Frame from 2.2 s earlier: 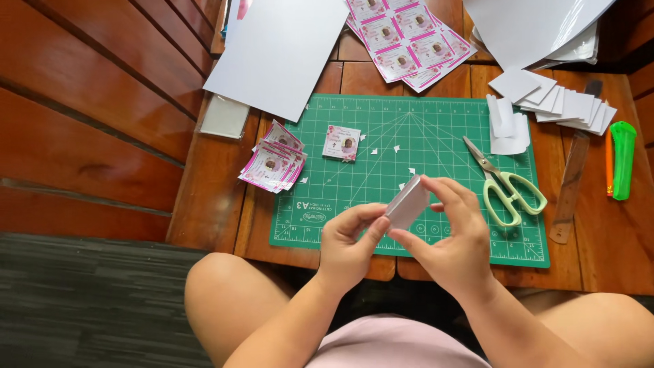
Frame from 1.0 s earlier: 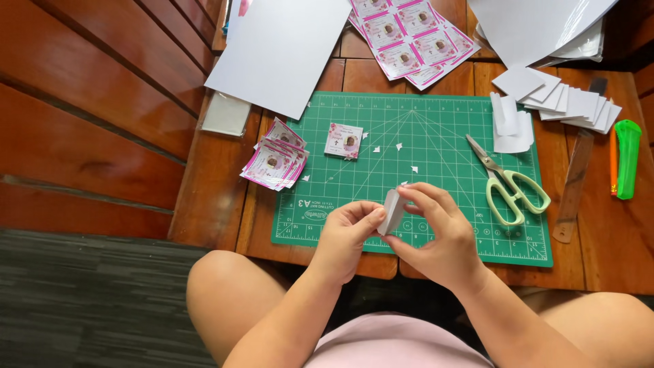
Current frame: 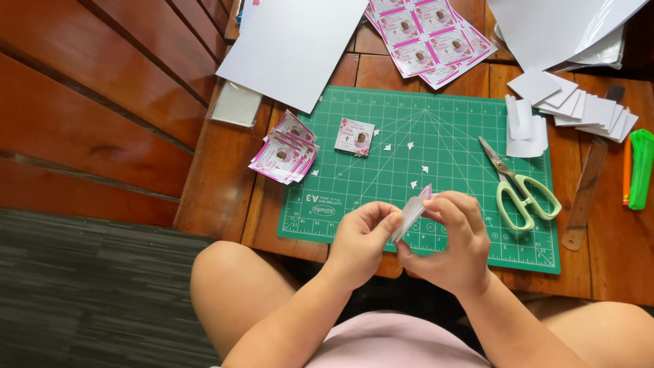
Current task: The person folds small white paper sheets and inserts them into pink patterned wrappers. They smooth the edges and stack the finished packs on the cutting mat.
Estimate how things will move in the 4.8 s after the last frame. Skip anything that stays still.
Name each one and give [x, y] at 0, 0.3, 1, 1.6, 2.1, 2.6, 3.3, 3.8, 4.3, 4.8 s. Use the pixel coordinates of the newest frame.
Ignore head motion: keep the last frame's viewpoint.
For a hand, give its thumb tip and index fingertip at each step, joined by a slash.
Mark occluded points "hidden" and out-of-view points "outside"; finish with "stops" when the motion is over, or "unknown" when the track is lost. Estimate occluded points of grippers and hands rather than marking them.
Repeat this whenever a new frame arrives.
pink-bordered photo sticker with white back: [410, 213] [411, 214] [414, 215] [420, 231] [420, 231] [412, 211] [413, 207] [418, 207] [416, 208] [417, 215]
small white square board: [411, 218] [412, 219] [416, 217] [421, 233] [421, 233] [414, 214] [419, 211] [424, 211] [421, 212] [421, 216]
left hand: [397, 213]/[402, 219] [397, 213]/[403, 219] [395, 214]/[403, 200] [395, 214]/[403, 213] [395, 213]/[402, 218] [383, 205]/[391, 201] [406, 237]/[408, 198] [403, 233]/[395, 233] [397, 238]/[392, 232] [408, 242]/[411, 237]
right hand: [399, 234]/[427, 202] [398, 235]/[431, 202] [435, 209]/[446, 174] [440, 209]/[429, 203] [432, 202]/[427, 188] [408, 236]/[437, 185] [410, 226]/[423, 197] [409, 233]/[426, 189] [409, 244]/[434, 185] [414, 242]/[426, 188]

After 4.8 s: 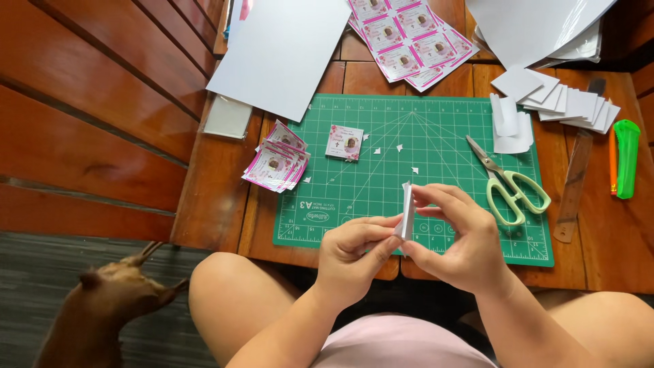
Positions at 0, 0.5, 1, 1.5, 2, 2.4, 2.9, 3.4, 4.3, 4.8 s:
pink-bordered photo sticker with white back: [405, 216] [404, 217] [402, 213] [391, 210] [391, 213] [391, 213] [395, 211] [392, 207] [389, 212] [391, 219]
small white square board: [409, 217] [407, 219] [406, 214] [394, 212] [395, 216] [396, 215] [400, 212] [396, 210] [413, 209] [424, 213]
left hand: [398, 242]/[400, 237] [395, 237]/[395, 232] [387, 239]/[396, 219] [382, 216]/[388, 217] [386, 216]/[389, 221] [383, 214]/[388, 220] [387, 211]/[392, 217] [387, 202]/[389, 204] [376, 205]/[376, 214] [375, 209]/[374, 218]
right hand: [403, 242]/[412, 189] [415, 237]/[407, 190] [398, 243]/[409, 211] [387, 239]/[397, 209] [398, 229]/[402, 208] [403, 224]/[403, 206] [413, 217]/[413, 201] [409, 213]/[404, 199] [423, 215]/[421, 198] [439, 217]/[439, 201]

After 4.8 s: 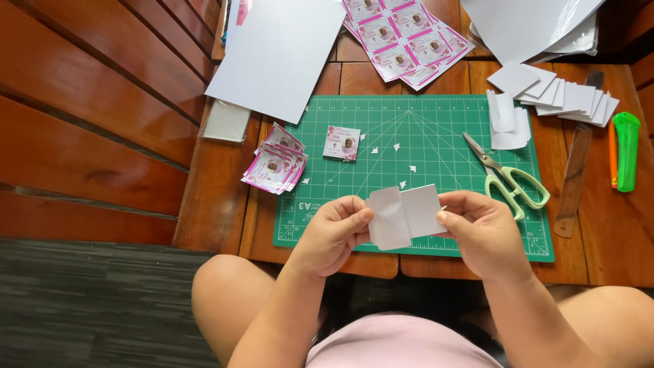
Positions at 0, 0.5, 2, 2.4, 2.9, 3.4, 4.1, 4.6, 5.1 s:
pink-bordered photo sticker with white back: [389, 218] [385, 216] [375, 212] [384, 209] [403, 220] [402, 224] [405, 227] [403, 225] [398, 220]
small white square board: [422, 212] [423, 216] [497, 208] [458, 205] [426, 224] [416, 227] [422, 229] [433, 229] [418, 224]
left hand: [373, 208]/[372, 217] [365, 205]/[366, 216] [349, 206]/[351, 213] [359, 203]/[364, 207] [391, 215]/[405, 214] [394, 217]/[409, 212] [393, 225]/[399, 225] [383, 215]/[380, 218] [386, 216]/[381, 222]
right hand: [437, 215]/[436, 199] [437, 265]/[439, 192] [499, 246]/[523, 182] [453, 228]/[459, 166] [422, 248]/[424, 200] [413, 246]/[406, 202] [416, 255]/[417, 200] [430, 259]/[430, 201] [418, 246]/[410, 200]

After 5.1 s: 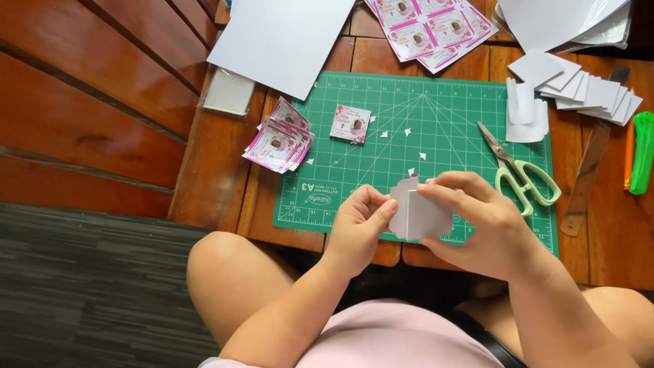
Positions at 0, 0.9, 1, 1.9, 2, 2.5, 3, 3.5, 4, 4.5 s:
right hand: [425, 236]/[423, 188] [421, 233]/[413, 188] [420, 233]/[415, 188] [421, 231]/[411, 188] stops

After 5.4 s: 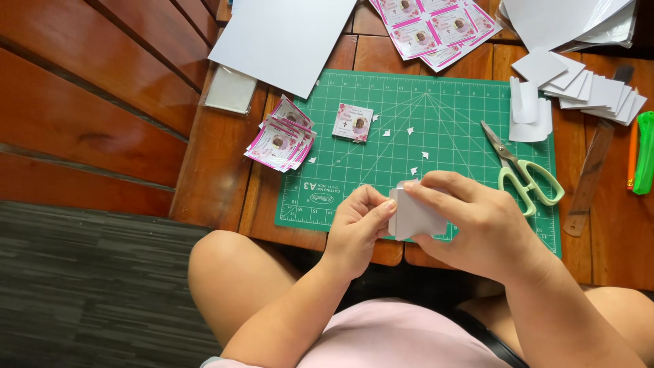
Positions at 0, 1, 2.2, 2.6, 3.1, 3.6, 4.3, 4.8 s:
pink-bordered photo sticker with white back: [406, 211] [394, 190] [407, 210] [403, 219] [400, 218] [400, 216] [395, 215] [402, 213]
small white square board: [421, 214] [387, 195] [405, 217] [403, 225] [400, 225] [399, 221] [394, 219] [402, 216]
left hand: [391, 203]/[385, 213] [374, 197]/[369, 182] [376, 218]/[394, 181] [373, 224]/[389, 199] [372, 222]/[386, 199] [373, 217]/[382, 188] [376, 217]/[370, 174] [406, 215]/[400, 209]
right hand: [421, 228]/[407, 188] [427, 225]/[424, 166] [406, 232]/[414, 211] [408, 242]/[423, 219] [407, 242]/[418, 219] [400, 239]/[413, 216] [406, 218]/[412, 205] [409, 209]/[419, 205]

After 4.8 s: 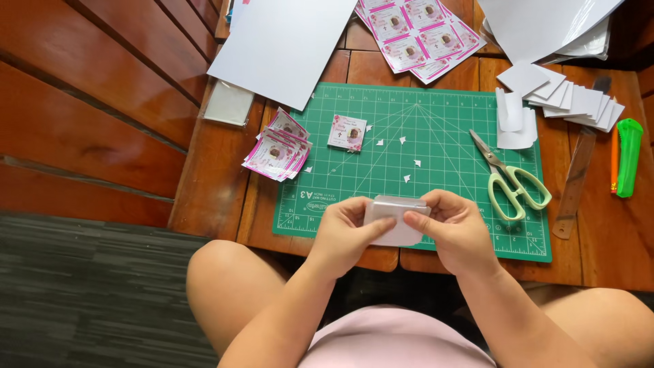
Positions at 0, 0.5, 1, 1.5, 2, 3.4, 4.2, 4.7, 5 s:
pink-bordered photo sticker with white back: [395, 220] [397, 213] [399, 206] [392, 206] [387, 218] [404, 215] [405, 217] [421, 208] [414, 203]
small white square board: [395, 223] [397, 216] [399, 209] [392, 207] [387, 219] [404, 216] [405, 218] [421, 209] [414, 204]
left hand: [398, 222]/[393, 216] [398, 217]/[387, 209] [403, 209]/[394, 211] [389, 203]/[382, 194] [408, 216]/[391, 207] [403, 211]/[400, 210] [412, 212]/[400, 201] [422, 225]/[410, 206] [413, 212]/[400, 217]
right hand: [402, 216]/[411, 212] [399, 206]/[407, 206] [389, 216]/[403, 210] [429, 201]/[408, 199] [373, 229]/[381, 213] [407, 204]/[406, 209] [403, 210]/[413, 208] [424, 193]/[428, 202] [404, 218]/[414, 198]

